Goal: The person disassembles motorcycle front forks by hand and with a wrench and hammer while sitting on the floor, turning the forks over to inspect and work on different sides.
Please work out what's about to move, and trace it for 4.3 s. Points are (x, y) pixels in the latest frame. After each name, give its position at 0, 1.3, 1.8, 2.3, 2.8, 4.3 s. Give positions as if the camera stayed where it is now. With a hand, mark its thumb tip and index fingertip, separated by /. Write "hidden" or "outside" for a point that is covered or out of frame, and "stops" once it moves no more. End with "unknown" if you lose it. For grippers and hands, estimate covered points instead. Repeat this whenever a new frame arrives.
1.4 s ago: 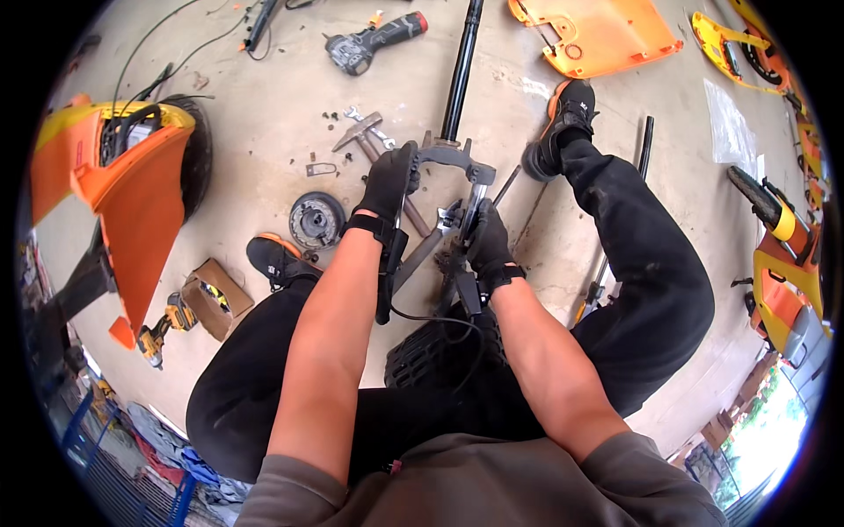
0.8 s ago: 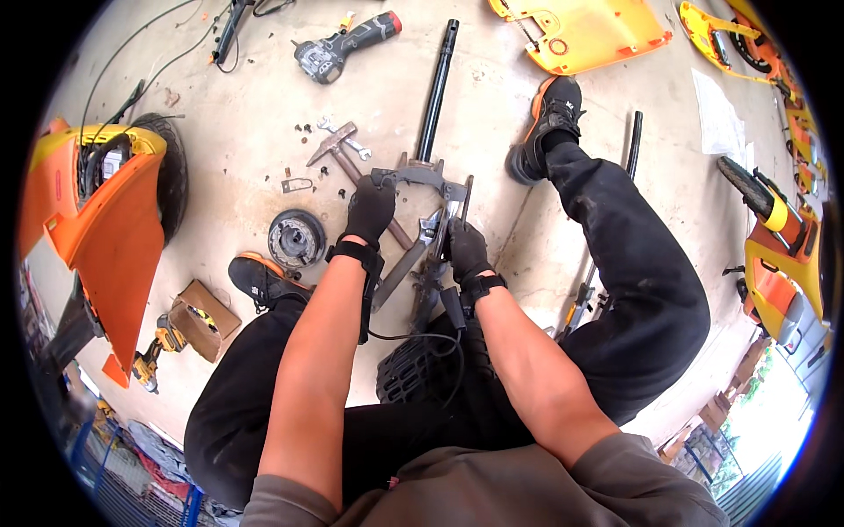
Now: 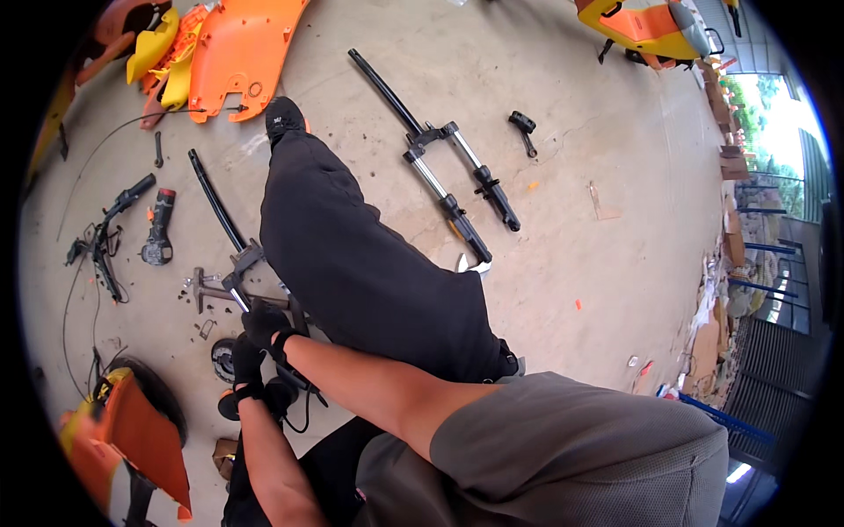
front fork with grey crown and black steerer tube: (247, 260) (246, 263) (242, 260) (230, 237) (236, 232) (238, 243)
thin black metal rod: hidden (260, 339) (260, 334) (268, 313) (271, 306) (272, 318)
left hand: (262, 342)/(260, 336) (278, 336)/(280, 338) (275, 330)/(279, 336) (282, 308)/(284, 312) (290, 307)/(290, 309) (289, 323)/(286, 323)
right hand: (246, 318)/(255, 310) (301, 287)/(314, 277) (298, 290)/(304, 283) (287, 247)/(294, 240) (302, 242)/(305, 234) (256, 276)/(256, 269)

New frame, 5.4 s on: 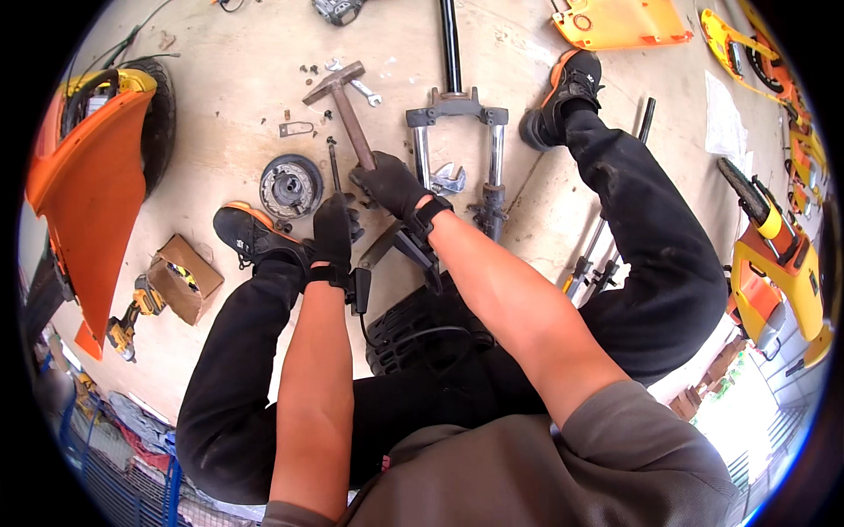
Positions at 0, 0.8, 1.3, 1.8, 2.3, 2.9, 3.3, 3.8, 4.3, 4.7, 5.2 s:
hammer with brown handle: (353, 129) (610, 116) (556, 108) (533, 125) (525, 126) (516, 125) (519, 130) (512, 139) (488, 192) (478, 199) (455, 221)
thin black metal rod: (335, 174) (408, 102) (397, 94) (394, 87) (404, 74) (418, 82) (428, 88) (417, 92) (393, 81) (339, 81) (352, 78)
left hand: (343, 192)/(352, 196) (400, 102)/(398, 103) (377, 93)/(381, 89) (378, 84)/(385, 77) (383, 72)/(379, 72) (433, 56)/(429, 58) (402, 80)/(406, 78) (391, 97)/(394, 95) (366, 79)/(376, 77) (312, 92)/(320, 78) (361, 98)/(354, 84)
right hand: (353, 174)/(362, 178) (579, 122)/(565, 134) (538, 126)/(534, 134) (514, 143)/(512, 151) (506, 145)/(507, 153) (500, 144)/(502, 156) (503, 142)/(500, 154) (497, 147)/(494, 160) (471, 190)/(463, 205) (462, 191)/(456, 207) (436, 212)/(446, 230)

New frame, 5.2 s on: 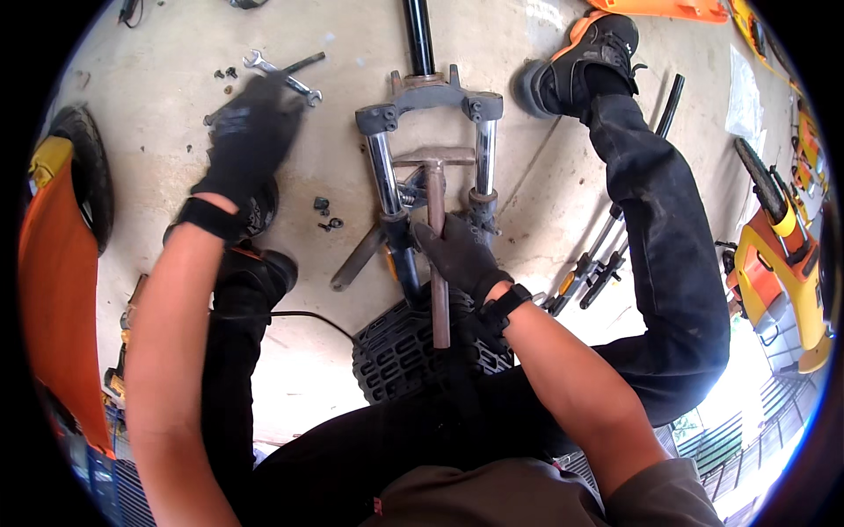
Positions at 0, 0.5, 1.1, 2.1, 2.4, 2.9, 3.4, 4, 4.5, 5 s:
front fork with grey crown and black steerer tube: (427, 97) (428, 95) (513, 135) outside outside outside (345, 526) outside outside outside
thin black metal rod: (280, 75) (268, 60) stops
left hand: (297, 100)/(286, 80) (384, 109)/(392, 121) (385, 133)/(383, 99) unknown
right hand: (412, 229)/(426, 245) (487, 79)/(489, 103) (621, 115)/(591, 129) outside outside outside outside/(314, 493) outside/(328, 500) (373, 509)/(341, 506) (363, 511)/(332, 504)

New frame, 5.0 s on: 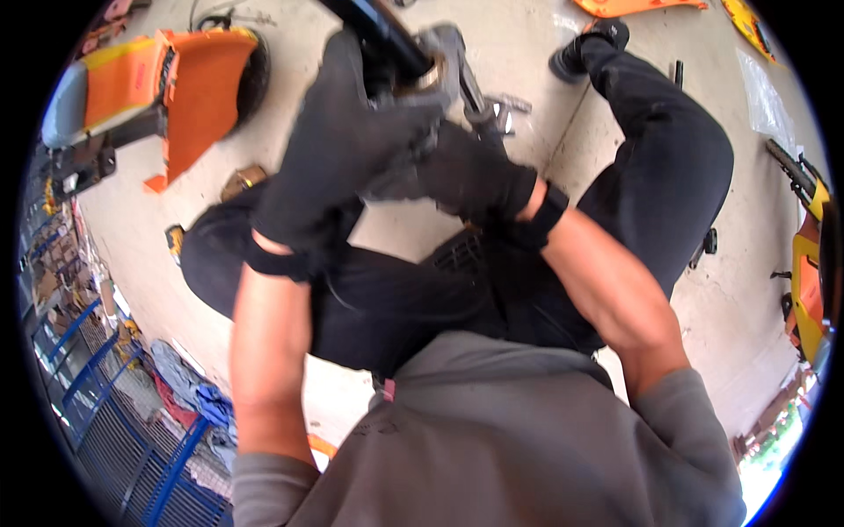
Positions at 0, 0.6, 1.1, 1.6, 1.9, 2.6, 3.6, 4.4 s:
front fork with grey crown and black steerer tube: (446, 76) (446, 23) hidden hidden outside hidden outside outside
left hand: (432, 109)/(403, 51) (355, 126)/(357, 37) (441, 111)/(387, 38) (413, 107)/(398, 66) (426, 127)/(420, 84) (376, 10)/outside outside outside
right hand: (384, 183)/(363, 162) (400, 81)/(385, 57) unknown

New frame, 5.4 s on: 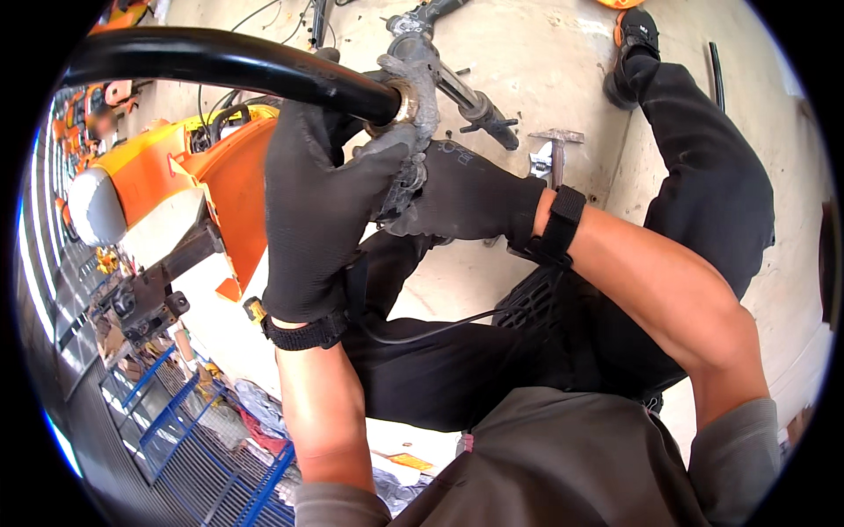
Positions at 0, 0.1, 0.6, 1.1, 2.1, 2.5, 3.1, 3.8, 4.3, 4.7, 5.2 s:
front fork with grey crown and black steerer tube: (419, 112) (423, 113) (440, 114) (457, 116) (497, 115) (466, 132) (445, 144) (451, 166) (459, 136) (466, 134) (430, 118)
left hand: (403, 130)/(368, 85) (408, 132)/(362, 78) (437, 134)/(391, 98) (467, 133)/(393, 67) (502, 173)/(472, 123) (474, 189)/(452, 149) (439, 202)/(422, 162) (444, 216)/(423, 180) (451, 196)/(436, 160) (456, 185)/(440, 145) (425, 163)/(413, 128)
right hand: (395, 220)/(396, 194) (401, 222)/(391, 193) (415, 221)/(395, 185) (440, 213)/(416, 182) (478, 209)/(455, 183) (454, 230)/(454, 203) (509, 155)/(480, 148) (508, 206)/(477, 199) (508, 181)/(477, 173) (509, 171)/(485, 160) (528, 177)/(524, 162)

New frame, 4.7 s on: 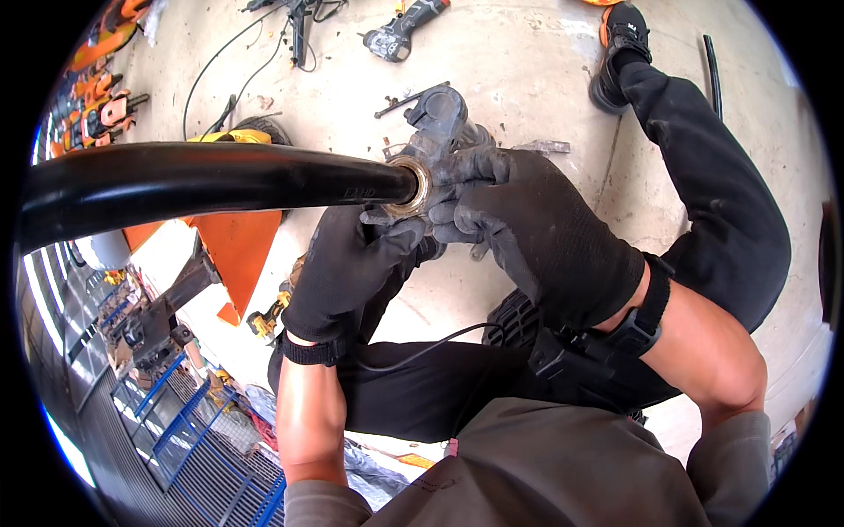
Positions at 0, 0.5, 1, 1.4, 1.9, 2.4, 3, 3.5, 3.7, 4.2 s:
front fork with grey crown and black steerer tube: (425, 178) (393, 158) (408, 146) (401, 142) (379, 133) (355, 124) (357, 128) (413, 106) (438, 87) (487, 54)
hammer with brown handle: (543, 152) (543, 152) (543, 152) (543, 152) (543, 152) (529, 201) (532, 197) (490, 273) stops
left hand: (418, 229)/(403, 187) (389, 206)/(378, 168) (411, 187)/(417, 174) (431, 189)/(431, 175) (407, 186)/(396, 167) (390, 171)/(385, 160) (395, 170)/(389, 156) (467, 155)/(450, 135) (525, 181)/(511, 139) (461, 185)/(412, 154)
right hand: (465, 218)/(444, 204) (502, 205)/(499, 187) (548, 172)/(550, 165) (569, 160)/(572, 156) (545, 176)/(552, 173) (552, 150)/(538, 137) (553, 143)/(548, 130) (459, 176)/(461, 101) (446, 140)/(468, 90) (529, 92)/(526, 69)

